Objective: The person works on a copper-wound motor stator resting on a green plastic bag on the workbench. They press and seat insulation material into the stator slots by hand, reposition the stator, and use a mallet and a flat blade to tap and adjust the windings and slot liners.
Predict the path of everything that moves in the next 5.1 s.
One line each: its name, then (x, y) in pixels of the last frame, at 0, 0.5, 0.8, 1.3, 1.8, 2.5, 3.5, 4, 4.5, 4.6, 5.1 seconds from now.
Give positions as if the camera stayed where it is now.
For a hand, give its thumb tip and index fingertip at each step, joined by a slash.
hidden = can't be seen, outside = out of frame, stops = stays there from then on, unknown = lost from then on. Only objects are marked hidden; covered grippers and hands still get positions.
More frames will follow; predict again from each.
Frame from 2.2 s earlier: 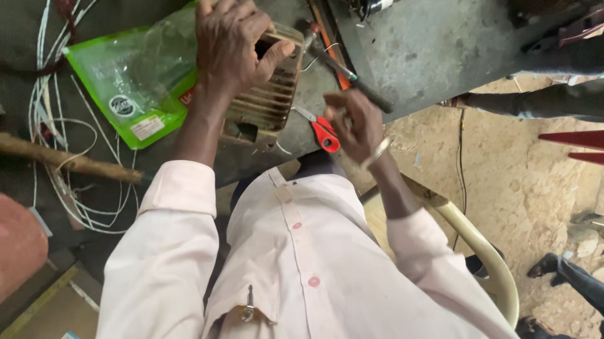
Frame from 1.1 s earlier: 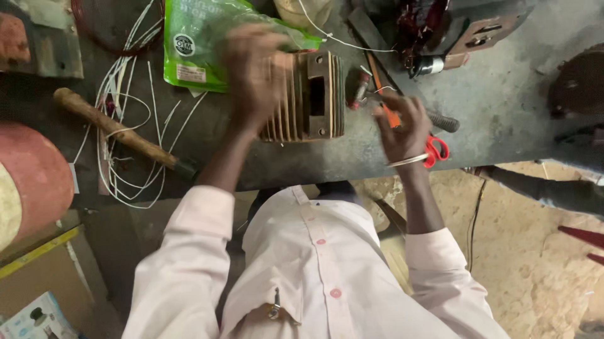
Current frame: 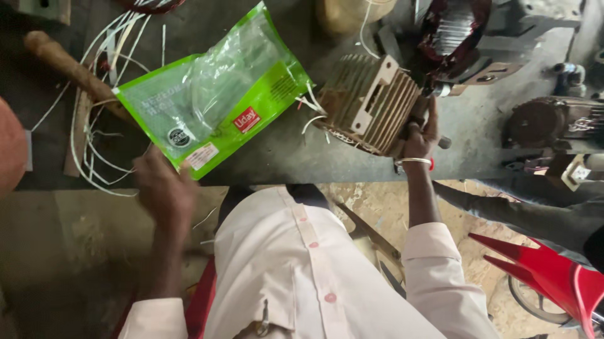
green plastic bag: (215, 94) (211, 97) (213, 96) (231, 98) (234, 107) (271, 146) (274, 153) (212, 90) outside (75, 30) (263, 140)
left hand: (188, 165)/(169, 152) (299, 61)/(312, 73) (272, 35)/(287, 51) (206, 12)/(207, 40) (202, 97)/(177, 78) (281, 181)/(281, 189) (231, 153)/(189, 127) (193, 115)/(179, 125) outside outside (242, 154)/(239, 159)
right hand: (411, 120)/(437, 85) (409, 117)/(434, 79) (410, 115)/(438, 72) (412, 119)/(443, 77) (415, 120)/(441, 86) (408, 115)/(430, 100) (402, 109)/(415, 113) stops

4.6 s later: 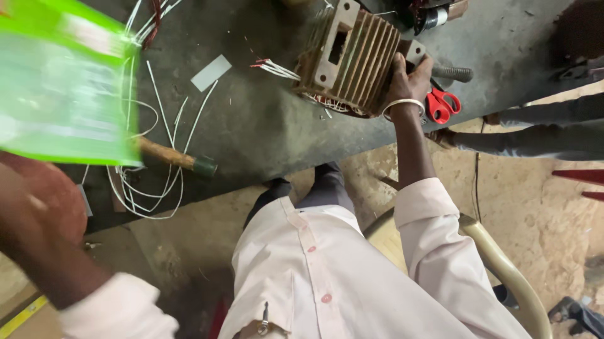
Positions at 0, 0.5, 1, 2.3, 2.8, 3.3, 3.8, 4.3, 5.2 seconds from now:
copper-wound motor stator in finned housing: (349, 61) (347, 61) (351, 64) (303, 108) (298, 134) (298, 129) (295, 120) (294, 118) (292, 116)
green plastic bag: (64, 85) (270, 131) (295, 140) (235, 95) stops
left hand: (31, 155)/(24, 148) (254, 150)/(254, 156) (275, 150)/(285, 161) (236, 90)/(243, 99) (230, 121)/(240, 120) (243, 132)/(249, 131) (316, 184)/(315, 181) (246, 145)/(242, 144) (316, 168)/(308, 168)
right hand: (399, 52)/(413, 51) (395, 52)/(414, 52) (397, 56)/(405, 72) (297, 169)/(311, 161) (288, 205)/(298, 194) (351, 114)/(350, 101) (276, 74)/(277, 68) (388, 105)/(380, 108) (317, 164)/(311, 148)

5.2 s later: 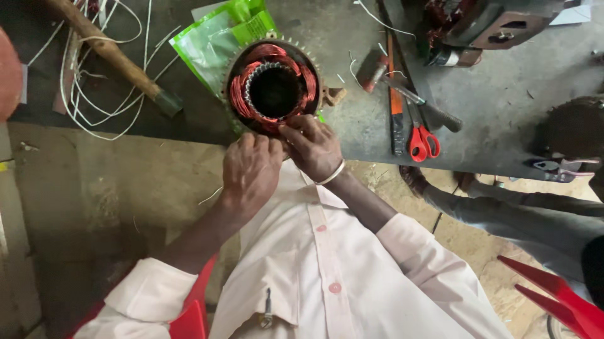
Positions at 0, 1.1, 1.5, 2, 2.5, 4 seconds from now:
copper-wound motor stator in finned housing: (275, 89) (275, 99) (276, 99) (278, 104) (285, 91) (262, 92)
left hand: (279, 151)/(272, 149) (285, 57)/(286, 42) (290, 68)/(292, 62) (295, 77)/(294, 75) (261, 136)/(268, 117) (285, 127)/(271, 130)
right hand: (281, 148)/(281, 129) (293, 70)/(298, 41) (299, 75)/(302, 63) (306, 95)/(304, 80) (282, 139)/(283, 135) (287, 109)/(292, 108)

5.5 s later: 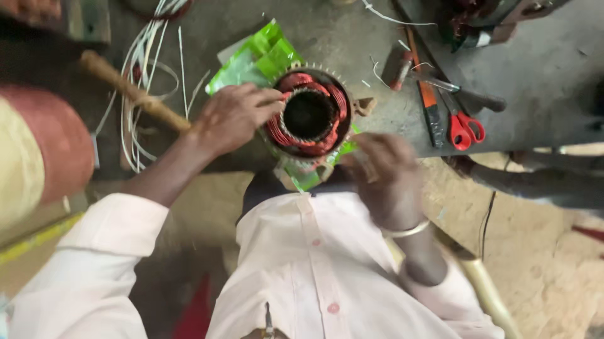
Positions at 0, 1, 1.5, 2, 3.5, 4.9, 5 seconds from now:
copper-wound motor stator in finned housing: (308, 115) (318, 123) (307, 117) (307, 125) (306, 129) (308, 126) (307, 122)
left hand: (263, 115)/(279, 107) (298, 112)/(301, 114) (306, 99)/(320, 82) (310, 86)/(318, 68) (308, 79)/(308, 66) (316, 85)/(321, 74) (312, 91)/(318, 69)
right hand: (349, 164)/(358, 144) (292, 128)/(298, 132) (320, 117)/(333, 108) (315, 89)/(325, 67) (313, 83)/(327, 61) (321, 92)/(327, 70) (328, 92)/(331, 78)

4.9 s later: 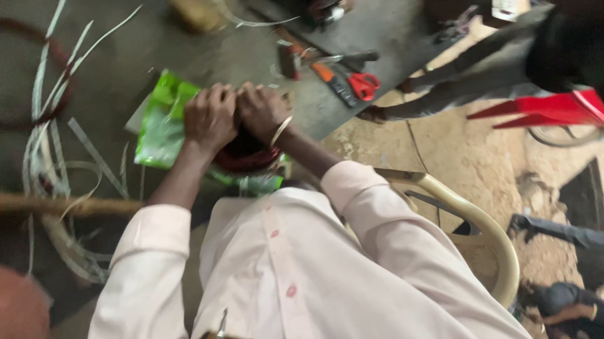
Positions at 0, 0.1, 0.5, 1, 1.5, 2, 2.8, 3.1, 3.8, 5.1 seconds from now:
copper-wound motor stator in finned housing: (245, 139) (244, 135) (237, 130) stops
long flat orange and black blade: (321, 70) (321, 70) (321, 70) (321, 70) (321, 70) (321, 70) (310, 61) (321, 61) (349, 85) (302, 109)
flat grey metal strip: (316, 42) (316, 42) (316, 42) (316, 42) (297, 27) (338, 48) (367, 43) stops
left hand: (231, 103)/(230, 92) (231, 110)/(226, 89) (226, 138)/(228, 127) (202, 199)/(193, 193) (230, 215)/(225, 212) (181, 227)/(173, 225) (216, 214)/(214, 209) (214, 236)/(209, 231) (248, 170)/(243, 163) (262, 94)/(265, 98)
right hand: (239, 107)/(234, 87) (245, 104)/(241, 91) (335, 141)/(331, 136) (330, 78)/(328, 55) (329, 60)/(325, 40) (365, 65)/(368, 50) (341, 96)/(338, 69) (346, 82)/(349, 68) (383, 147)/(388, 123) outside

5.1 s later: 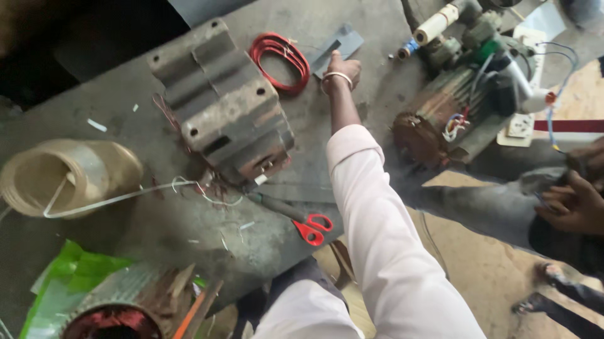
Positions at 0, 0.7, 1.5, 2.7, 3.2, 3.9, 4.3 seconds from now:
copper-wound motor stator in finned housing: (127, 309) (127, 309) (127, 309) (127, 309) (127, 309) (145, 322) (150, 299)
long flat orange and black blade: (196, 311) (169, 323) hidden hidden outside (171, 230) (163, 216)
dark insulation sheet: (338, 47) (363, 112) (100, 269) (179, 260) outside (123, 334) (138, 296)
left hand: (152, 293)/(158, 294) (149, 302)/(162, 305) unknown
right hand: (333, 41)/(341, 59) (366, 125)/(370, 128) (127, 272)/(131, 267) (189, 263)/(193, 257) outside/(111, 308) (145, 242)/(153, 251) (134, 238)/(136, 249)

